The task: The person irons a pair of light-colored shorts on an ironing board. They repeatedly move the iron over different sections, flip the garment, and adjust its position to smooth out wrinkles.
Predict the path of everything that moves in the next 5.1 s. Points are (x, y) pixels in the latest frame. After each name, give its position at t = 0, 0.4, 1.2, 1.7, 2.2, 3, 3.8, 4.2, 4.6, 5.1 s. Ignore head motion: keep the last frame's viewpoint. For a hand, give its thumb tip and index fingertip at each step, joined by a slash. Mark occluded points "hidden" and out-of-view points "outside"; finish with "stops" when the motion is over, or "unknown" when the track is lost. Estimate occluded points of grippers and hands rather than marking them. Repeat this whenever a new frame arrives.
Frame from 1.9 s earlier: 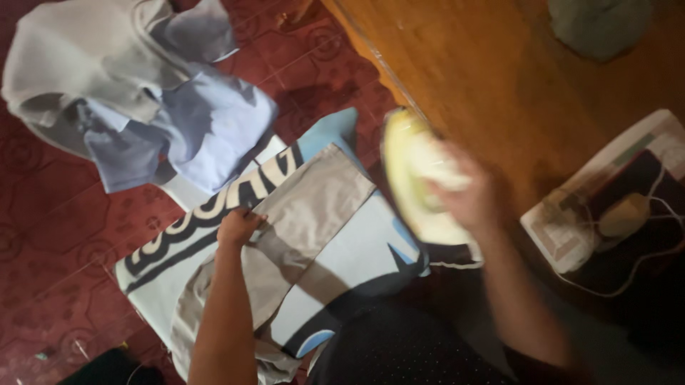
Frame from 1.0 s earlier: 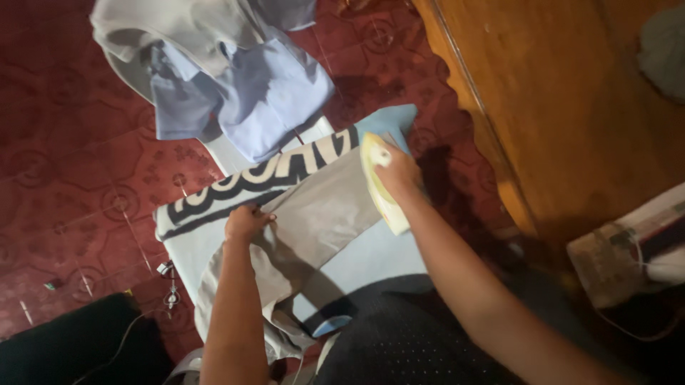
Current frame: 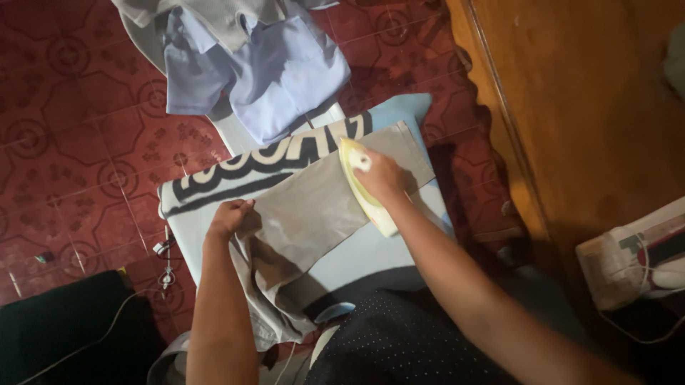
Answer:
yellow and white clothes iron: (367, 187) (367, 219) (331, 207) (299, 205) (339, 224) (296, 236) (352, 203) (373, 165) (399, 163) (366, 184)
light beige shorts: (302, 222) (306, 219) (307, 231) (298, 232) (292, 231) (289, 231) (303, 221) stops
left hand: (252, 201)/(250, 210) (252, 201)/(250, 206) (236, 216)/(238, 231) (230, 222)/(220, 221) (286, 286)/(286, 277) (288, 294)/(285, 281) (314, 236)/(269, 210) (314, 235)/(270, 203) (310, 234)/(268, 194) (274, 190)/(268, 189)
right hand: (354, 169)/(363, 149) (348, 211)/(354, 187) (314, 217)/(304, 196) (282, 219)/(271, 197) (328, 239)/(312, 218) (276, 236)/(268, 211) (338, 193)/(343, 166) (359, 148)/(368, 123) (390, 146)/(403, 121) (353, 198)/(336, 179)

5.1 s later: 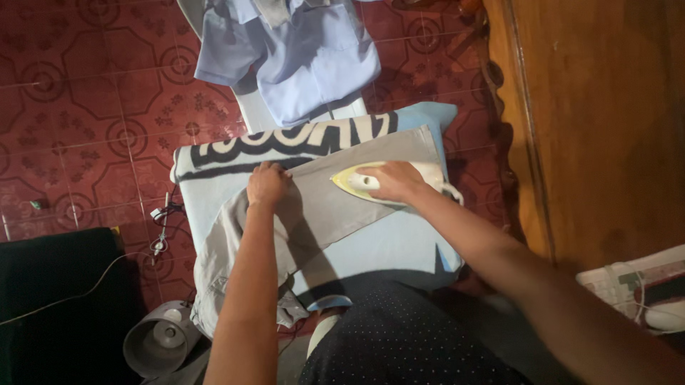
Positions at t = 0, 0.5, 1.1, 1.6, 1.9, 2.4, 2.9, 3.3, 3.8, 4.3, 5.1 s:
yellow and white clothes iron: (385, 182) (350, 164) (409, 190) (375, 215) (352, 222) (343, 228) (339, 239) (334, 241) (354, 231) (385, 222) (394, 192)
light beige shorts: (310, 209) (306, 215) (307, 213) (302, 212) (297, 210) (295, 211) (296, 212) (296, 211) (297, 210) (298, 217) (295, 217)
left hand: (289, 174)/(283, 172) (263, 195)/(253, 184) (294, 258)/(304, 260) (276, 270)/(282, 270) (274, 269)/(285, 271) (274, 267)/(284, 269) (278, 266)/(283, 266) (280, 266)/(286, 266) (276, 266)/(283, 267) (271, 272)/(281, 276) (309, 242)/(313, 242)
right hand: (371, 193)/(356, 172) (338, 179)/(321, 161) (403, 209)/(382, 194) (371, 242)/(348, 231) (340, 238)/(324, 218) (329, 247)/(315, 226) (331, 262)/(310, 248) (330, 265)/(307, 252) (350, 258)/(327, 243) (379, 244)/(357, 227) (382, 178)/(394, 155)

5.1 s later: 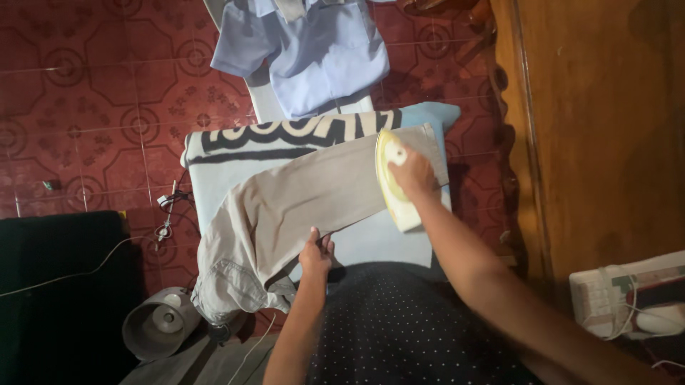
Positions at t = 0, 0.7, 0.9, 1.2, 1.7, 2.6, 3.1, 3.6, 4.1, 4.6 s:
yellow and white clothes iron: (399, 179) (416, 168) (408, 170) (394, 211) (379, 209) (363, 211) (346, 211) (334, 210) (344, 210) (389, 195)
left hand: (312, 230)/(317, 231) (315, 229)/(318, 233) (316, 230)/(319, 233) (314, 233)/(315, 234) (309, 233)/(315, 239) (293, 241)/(299, 248) (286, 248)/(299, 256) (282, 244)/(289, 244) (284, 245)/(291, 244) (314, 228)/(321, 232)
right hand: (389, 164)/(401, 143) (410, 149)/(422, 133) (395, 157)/(404, 135) (382, 227)/(366, 208) (370, 233)/(352, 217) (352, 228)/(335, 211) (334, 226)/(317, 205) (321, 225)/(305, 206) (331, 225)/(315, 209) (378, 211)/(360, 194)

